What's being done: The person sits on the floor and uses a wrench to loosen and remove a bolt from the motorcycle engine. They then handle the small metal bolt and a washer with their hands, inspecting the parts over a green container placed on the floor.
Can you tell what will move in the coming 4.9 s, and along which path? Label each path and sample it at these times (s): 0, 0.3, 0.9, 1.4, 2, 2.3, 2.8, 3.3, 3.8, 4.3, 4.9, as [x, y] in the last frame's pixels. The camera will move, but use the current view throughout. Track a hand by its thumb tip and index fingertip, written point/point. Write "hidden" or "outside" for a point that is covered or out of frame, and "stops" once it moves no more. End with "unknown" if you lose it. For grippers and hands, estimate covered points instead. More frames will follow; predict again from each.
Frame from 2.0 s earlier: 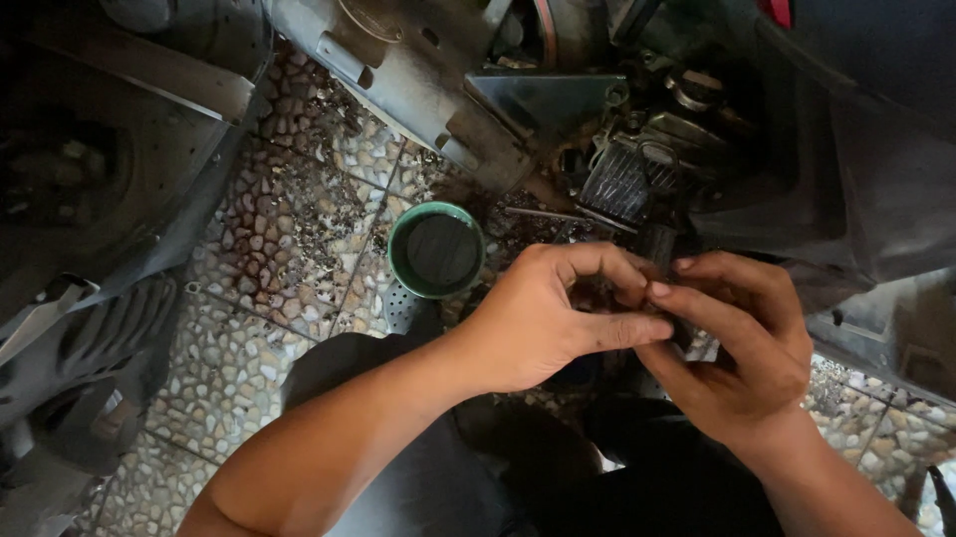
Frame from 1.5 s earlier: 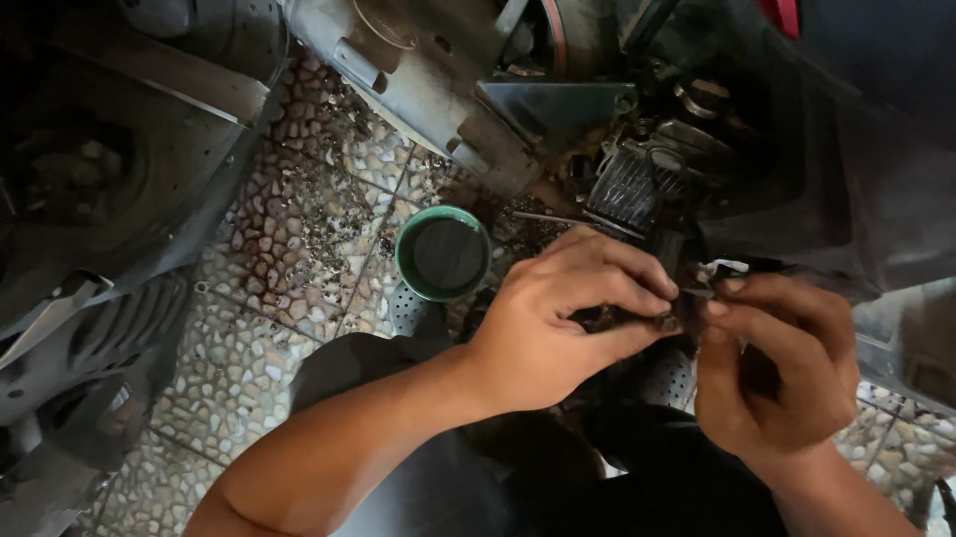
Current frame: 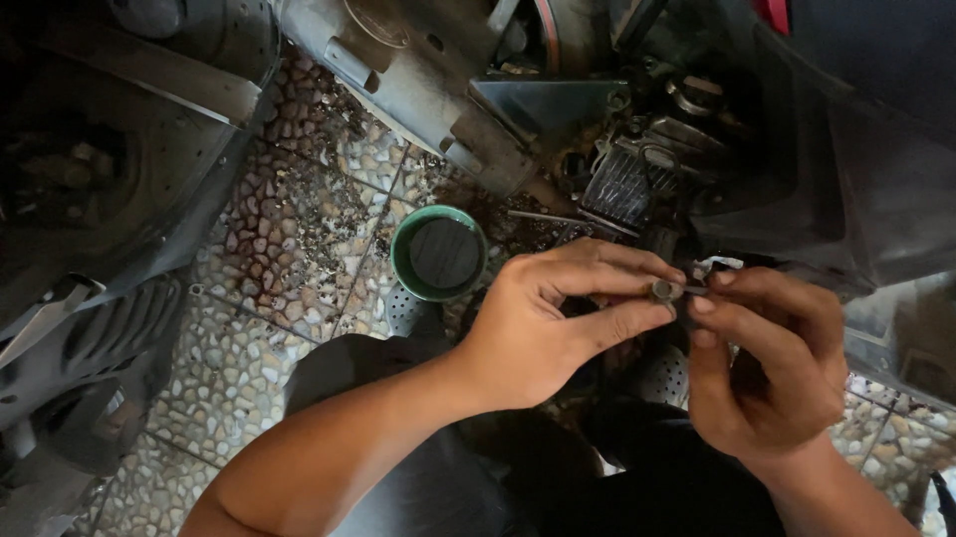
small cylindrical metal part: [662, 291] [658, 284] [666, 296] [668, 290] [668, 300] [672, 311] [673, 306] [668, 301] [584, 202] [437, 147] [431, 119]
left hand: [657, 321]/[664, 298] [651, 309]/[666, 288] [657, 318]/[675, 297] [651, 308]/[679, 290] [654, 311]/[673, 290] [653, 322]/[669, 298] [649, 316]/[667, 290] [653, 310]/[663, 285] [570, 232]/[571, 208] [430, 169]/[419, 141] [428, 138]/[425, 123]
right hand: [706, 313]/[714, 302] [701, 313]/[702, 292] [684, 303]/[689, 275] [704, 305]/[713, 280] [710, 311]/[716, 286] [699, 323]/[707, 308] [705, 319]/[715, 293] [702, 303]/[711, 265] [637, 322]/[634, 296] [492, 371]/[491, 356] [478, 315]/[477, 296]

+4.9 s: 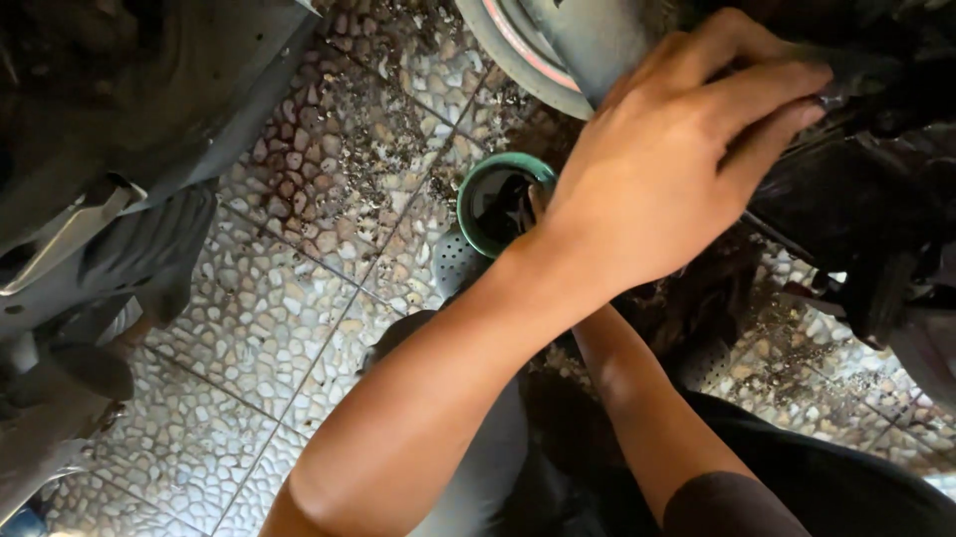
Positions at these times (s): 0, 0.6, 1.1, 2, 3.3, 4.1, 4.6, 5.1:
small cylindrical metal part: [831, 92] [851, 110] [844, 141] [936, 201] outside outside outside outside
left hand: [808, 117]/[808, 94] [824, 131]/[825, 105] [817, 158]/[832, 125] [901, 224]/[911, 191] outside outside outside outside
right hand: [540, 284]/[542, 264] [532, 278]/[537, 248] [532, 270]/[541, 234] outside outside outside outside outside

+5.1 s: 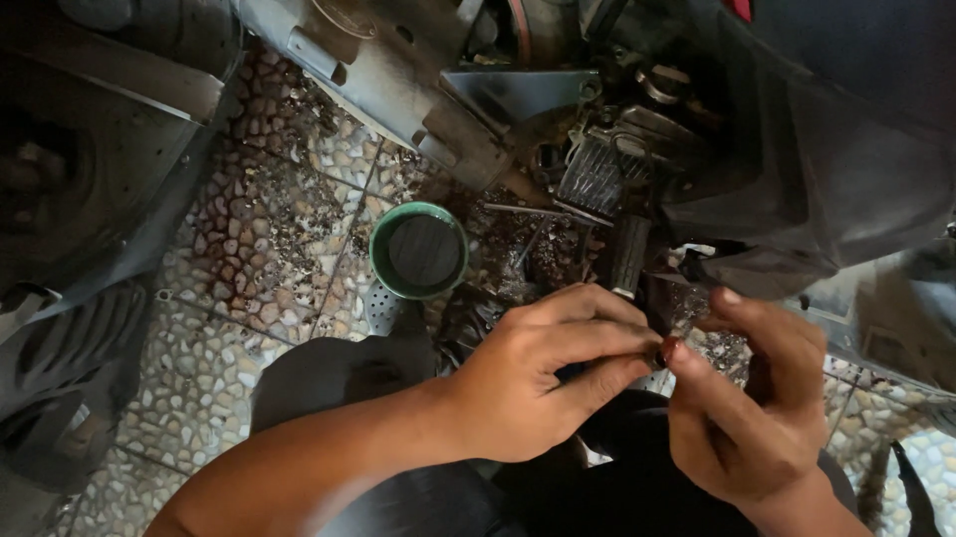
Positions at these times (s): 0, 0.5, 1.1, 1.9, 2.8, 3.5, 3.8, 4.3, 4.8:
left hand: [638, 373]/[653, 344] [634, 368]/[647, 343] [637, 365]/[648, 330] [633, 371]/[645, 337] [639, 382]/[635, 350] [636, 377]/[628, 347] [639, 366]/[637, 336] stops
right hand: [691, 363]/[674, 341] [726, 370]/[703, 357] [746, 404]/[714, 351] [671, 380]/[685, 352] [695, 357]/[699, 343] [712, 356]/[690, 371] [753, 409]/[723, 372] [740, 405]/[701, 369] [758, 407]/[716, 376]

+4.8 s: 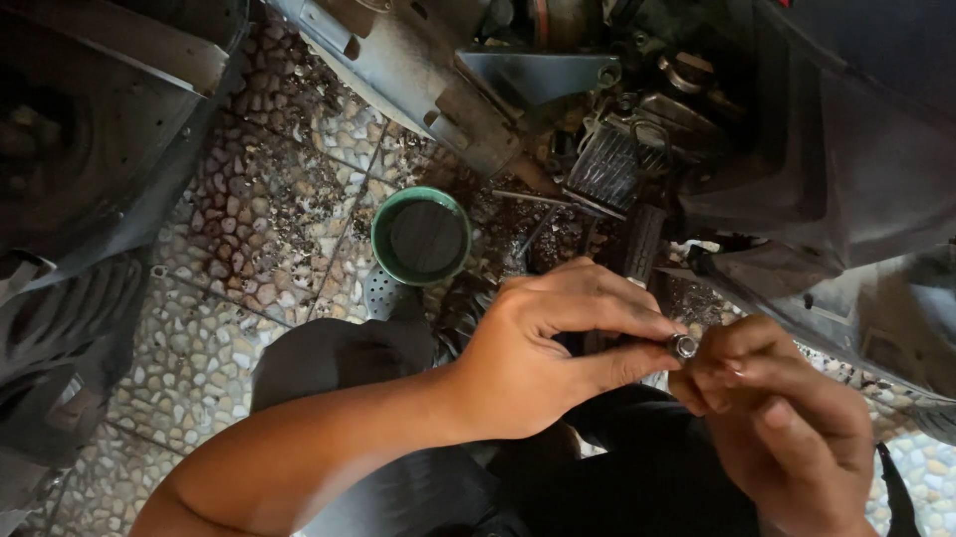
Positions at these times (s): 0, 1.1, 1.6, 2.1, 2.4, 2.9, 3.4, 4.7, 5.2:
small cylindrical metal part: [684, 346] [699, 368] [705, 382] [701, 375] [699, 376] [690, 348] [686, 351] stops
left hand: [664, 370]/[662, 337] [666, 381]/[682, 359] [673, 393]/[687, 373] [672, 390]/[682, 369] [673, 392]/[681, 367] [662, 373]/[670, 348] [657, 370]/[665, 342] stops
right hand: [778, 410]/[735, 377] [703, 397]/[745, 401] [721, 380]/[739, 390] [734, 386]/[749, 393] [728, 392]/[744, 396] [726, 373]/[738, 369] [775, 413]/[728, 364] [694, 363]/[713, 341] [703, 370]/[722, 348]

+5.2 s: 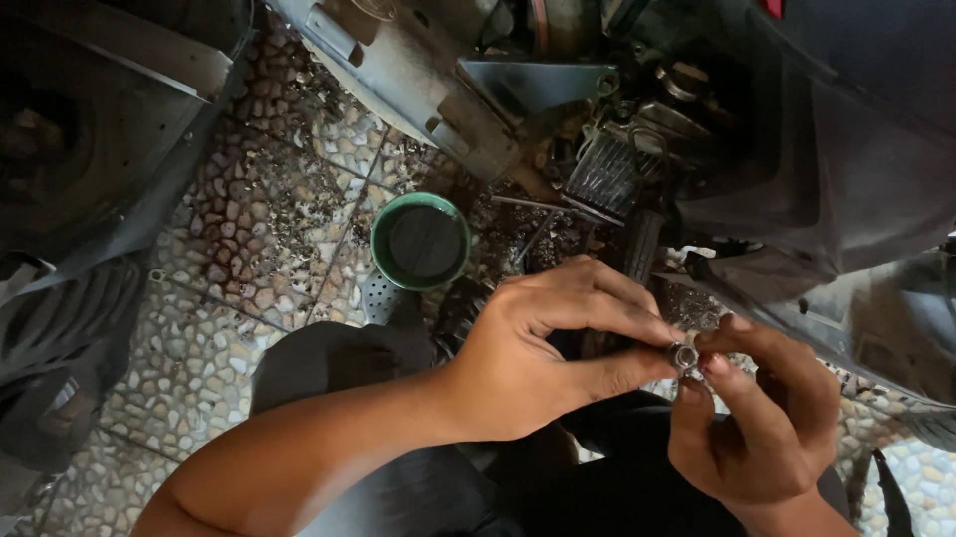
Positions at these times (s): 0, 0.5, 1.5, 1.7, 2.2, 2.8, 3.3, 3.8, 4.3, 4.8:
small cylindrical metal part: [684, 357] [681, 362] [677, 354] [677, 357] [676, 354] [673, 351] [671, 348] [675, 352] [677, 350] [668, 340]
left hand: [655, 375]/[660, 346] [656, 385]/[655, 352] [654, 376]/[652, 348] [656, 380]/[649, 350] [649, 377]/[646, 347] [647, 371]/[650, 347] [647, 367]/[654, 343] [651, 367]/[658, 348] [649, 362]/[658, 343] [641, 348]/[658, 335]
right hand: [700, 370]/[718, 348] [699, 393]/[729, 380] [817, 379]/[695, 368] [841, 395]/[722, 362] [685, 366]/[705, 350] [676, 358]/[685, 349] [671, 374]/[687, 346] [678, 402]/[690, 363] [686, 409]/[707, 352] [669, 378]/[693, 334]

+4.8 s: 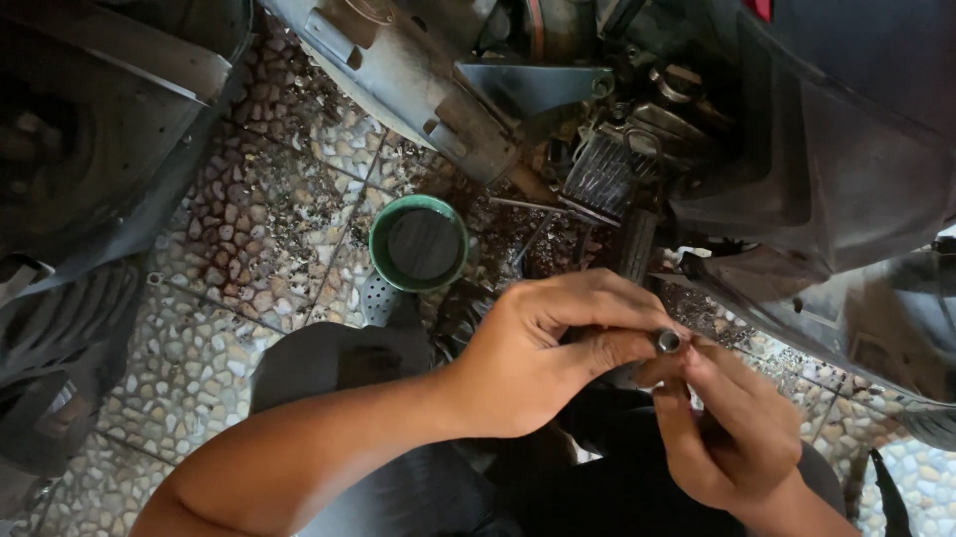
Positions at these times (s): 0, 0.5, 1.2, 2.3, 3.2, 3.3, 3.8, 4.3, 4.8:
small cylindrical metal part: [668, 342] [668, 336] [675, 334] [672, 332] [679, 322] [670, 317] [667, 310] [687, 348] [696, 374]
left hand: [641, 350]/[658, 336] [642, 353]/[655, 335] [652, 357]/[654, 332] [644, 347]/[660, 320] [651, 332]/[673, 309] [646, 329]/[668, 307] [643, 325]/[663, 302] [658, 346]/[678, 339] [667, 372]/[680, 365]
right hand: [669, 380]/[693, 336] [675, 373]/[685, 342] [683, 359]/[690, 334] [703, 366]/[723, 342] [677, 353]/[701, 329] [663, 347]/[684, 317] [671, 343]/[673, 314] [664, 350]/[720, 335] [659, 355]/[709, 348]

